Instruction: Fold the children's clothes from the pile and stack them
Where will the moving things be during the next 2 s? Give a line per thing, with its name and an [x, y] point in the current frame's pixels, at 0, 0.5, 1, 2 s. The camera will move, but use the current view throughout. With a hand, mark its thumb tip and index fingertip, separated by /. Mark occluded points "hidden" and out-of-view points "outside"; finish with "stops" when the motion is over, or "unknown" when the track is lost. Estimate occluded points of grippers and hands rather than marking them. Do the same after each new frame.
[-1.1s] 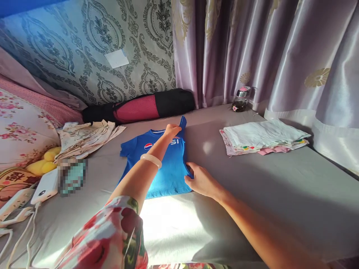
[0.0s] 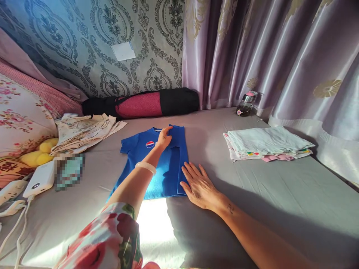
left hand: [171, 138]/[173, 128] [182, 139]/[184, 134] [186, 136]/[186, 131] [184, 149]/[185, 141]
right hand: [182, 182]/[182, 168] [183, 182]/[182, 168] [183, 182]/[182, 168] [174, 195]/[173, 177]

